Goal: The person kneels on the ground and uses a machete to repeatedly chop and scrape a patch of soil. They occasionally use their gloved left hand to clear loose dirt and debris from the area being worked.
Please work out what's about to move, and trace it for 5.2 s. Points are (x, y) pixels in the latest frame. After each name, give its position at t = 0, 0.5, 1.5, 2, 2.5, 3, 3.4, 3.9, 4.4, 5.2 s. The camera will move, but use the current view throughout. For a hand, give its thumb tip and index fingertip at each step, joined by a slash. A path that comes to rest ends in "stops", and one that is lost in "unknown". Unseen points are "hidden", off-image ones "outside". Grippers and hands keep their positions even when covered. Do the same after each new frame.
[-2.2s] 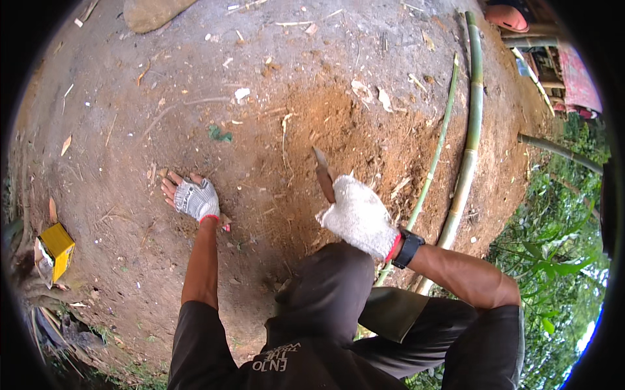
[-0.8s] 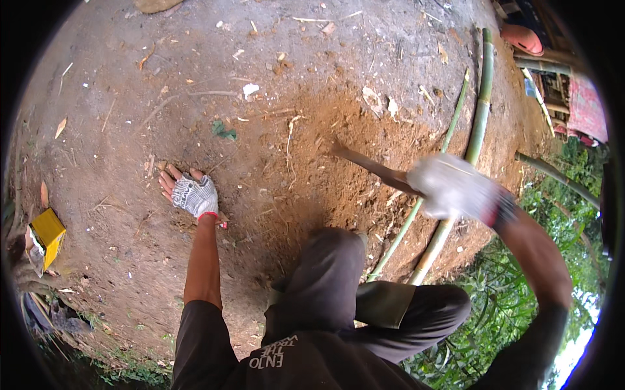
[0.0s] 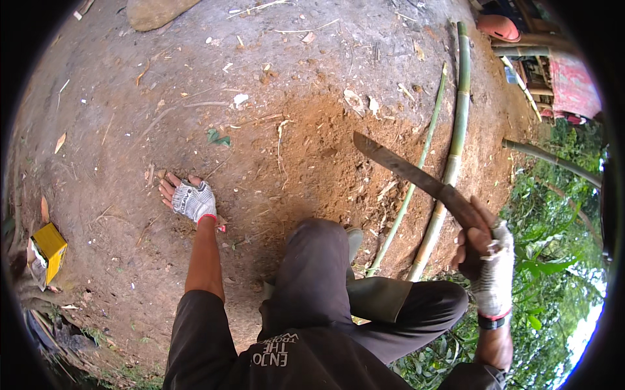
machete with wooden handle: (428, 183) (354, 119) (377, 97) (417, 101) (425, 126) (430, 123) (423, 101) (368, 60) (400, 77) (430, 113)
left hand: (190, 176)/(168, 173) (192, 160)/(172, 157) (212, 145)/(192, 141) (222, 151)/(195, 148) (248, 184)/(213, 173) (393, 117)/(391, 101) (404, 107)/(399, 104) (365, 75)/(358, 78) (378, 90)/(375, 81) (414, 115)/(402, 118)
right hand: (472, 230)/(470, 202) (383, 135)/(380, 126) (416, 119)/(412, 106) (445, 105)/(444, 98) (446, 136)/(453, 135) (454, 131)/(451, 121) (451, 110)/(453, 94) (389, 36)/(398, 40) (436, 48)/(438, 51) (481, 119)/(467, 108)

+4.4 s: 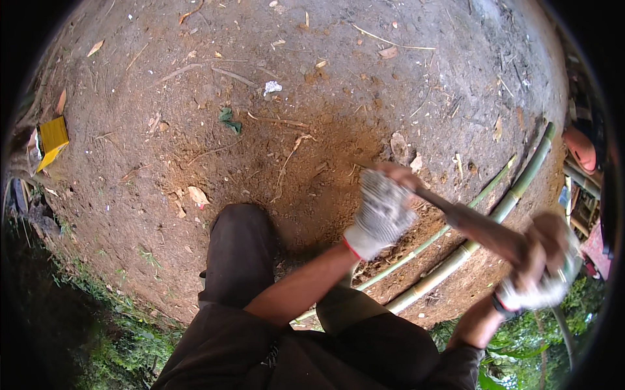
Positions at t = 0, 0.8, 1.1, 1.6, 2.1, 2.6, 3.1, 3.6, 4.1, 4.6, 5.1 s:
machete with wooden handle: (442, 205) (435, 295) (331, 207) (179, 170) (314, 353) (205, 191) (335, 319) (297, 209) (289, 275) (240, 232) (202, 152)
left hand: (405, 186)/(408, 172) (417, 275)/(406, 255) (316, 199)/(319, 181) (117, 128)/(105, 125) (124, 138)/(111, 135) (130, 134)/(117, 132) (130, 130)/(116, 128) (138, 122)/(123, 121) (128, 138)/(113, 136) (120, 131)/(107, 130) (125, 124)/(111, 124)
right hand: (528, 224)/(528, 224) (467, 380)/(484, 323) (351, 317)/(380, 267) (146, 184)/(184, 171) outside (148, 220)/(162, 210) outside/(372, 359) (278, 271)/(312, 232) (262, 320)/(275, 306) (216, 281)/(240, 257) (127, 181)/(160, 162)

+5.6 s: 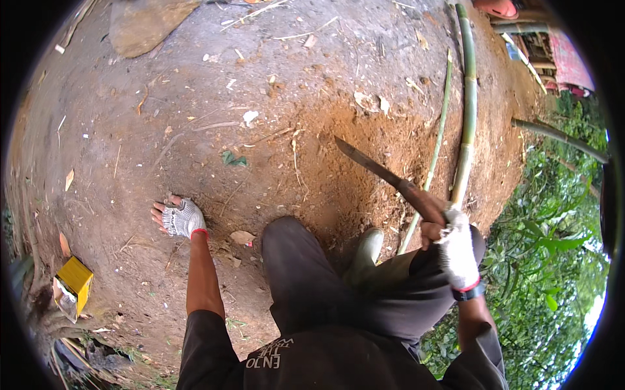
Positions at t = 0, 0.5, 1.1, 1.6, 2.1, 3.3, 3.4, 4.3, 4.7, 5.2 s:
machete with wooden handle: (393, 179) (376, 144) (365, 174) (380, 148) (316, 170) (262, 179) (304, 186) (373, 114) (392, 116) (438, 146)
left hand: (170, 196)/(154, 205) (191, 179)/(173, 187) (172, 194)/(156, 202) (190, 184)/(172, 192) (190, 187)/(172, 195) (173, 181)/(156, 189) (170, 190)/(155, 199) (189, 181)/(172, 189) (196, 167)/(179, 173) (199, 171)/(181, 177)
right hand: (432, 222)/(424, 196) (398, 176)/(398, 171) (388, 219)/(388, 187) (406, 181)/(403, 166) (280, 229)/(300, 206) (230, 233)/(240, 191) (290, 242)/(293, 200) (404, 134)/(403, 124) (425, 123)/(423, 119) (483, 158)/(480, 154)

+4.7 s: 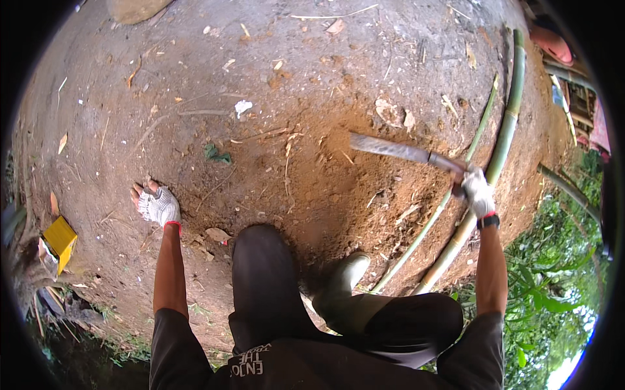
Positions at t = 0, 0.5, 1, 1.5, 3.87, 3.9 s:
machete with wooden handle: (410, 153) (458, 239) (404, 182) (439, 246) (482, 263) (482, 263)
left hand: (149, 180)/(133, 183) (151, 186)/(135, 189) (154, 171)/(137, 174) (146, 182)/(131, 186) (432, 196)/(427, 189) (432, 197)/(427, 189)
right hand: (453, 176)/(451, 168) (510, 290)/(510, 271) (441, 207)/(442, 203) (499, 305)/(495, 279) (476, 295)/(475, 290) (476, 295)/(474, 291)

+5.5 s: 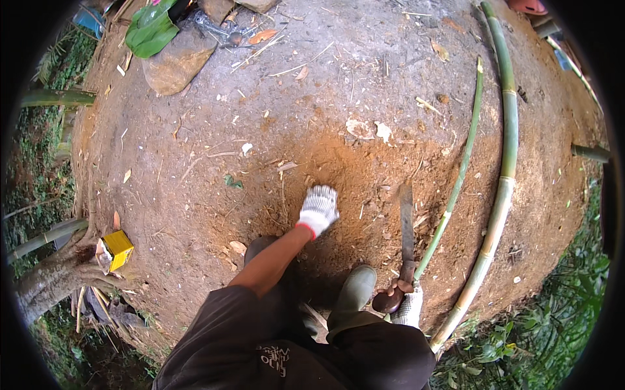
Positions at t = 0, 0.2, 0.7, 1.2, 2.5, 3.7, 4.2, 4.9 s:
machete with wooden handle: (407, 244) (413, 241) (412, 239) (419, 236) (322, 211) (270, 238) (335, 232) (358, 211)
left hand: (338, 213)/(331, 201) (337, 262)/(329, 254) (352, 192)/(342, 187) (335, 169)/(336, 158) (299, 174)/(296, 171) (232, 239)/(231, 234) (298, 172)/(298, 169) (324, 166)/(320, 160)
right hand: (403, 282)/(401, 278) (407, 281)/(408, 273) (406, 279)/(408, 273) (414, 276)/(414, 268) (334, 255)/(340, 252) (279, 274)/(295, 271) (351, 284)/(361, 258) (369, 252)/(369, 242)

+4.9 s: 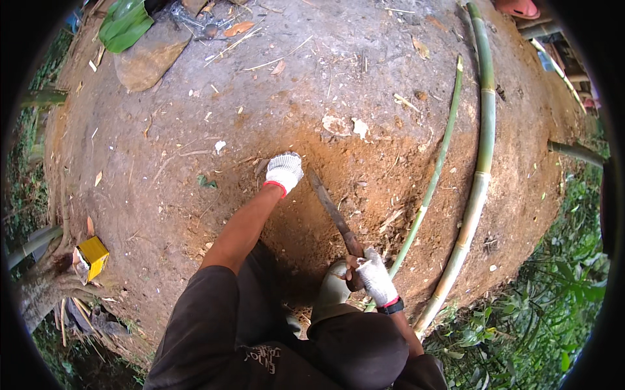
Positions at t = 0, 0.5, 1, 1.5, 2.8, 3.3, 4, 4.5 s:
machete with wooden handle: (337, 218) (542, 376) (321, 263) (288, 262) (540, 365) (347, 209) (339, 229) (373, 227)
left hand: (296, 169)/(292, 163) (184, 226)/(188, 235) (152, 262)/(155, 270) (158, 258)/(165, 260) (232, 195)/(232, 198) (205, 222)/(207, 225) (270, 187)/(263, 185) (311, 165)/(307, 163)
right hand: (352, 259)/(350, 248) (503, 380)/(522, 347) (329, 332)/(334, 322) (290, 304)/(292, 305) (507, 349)/(519, 315) (360, 266)/(356, 256) (357, 273)/(355, 265) (375, 273)/(375, 269)

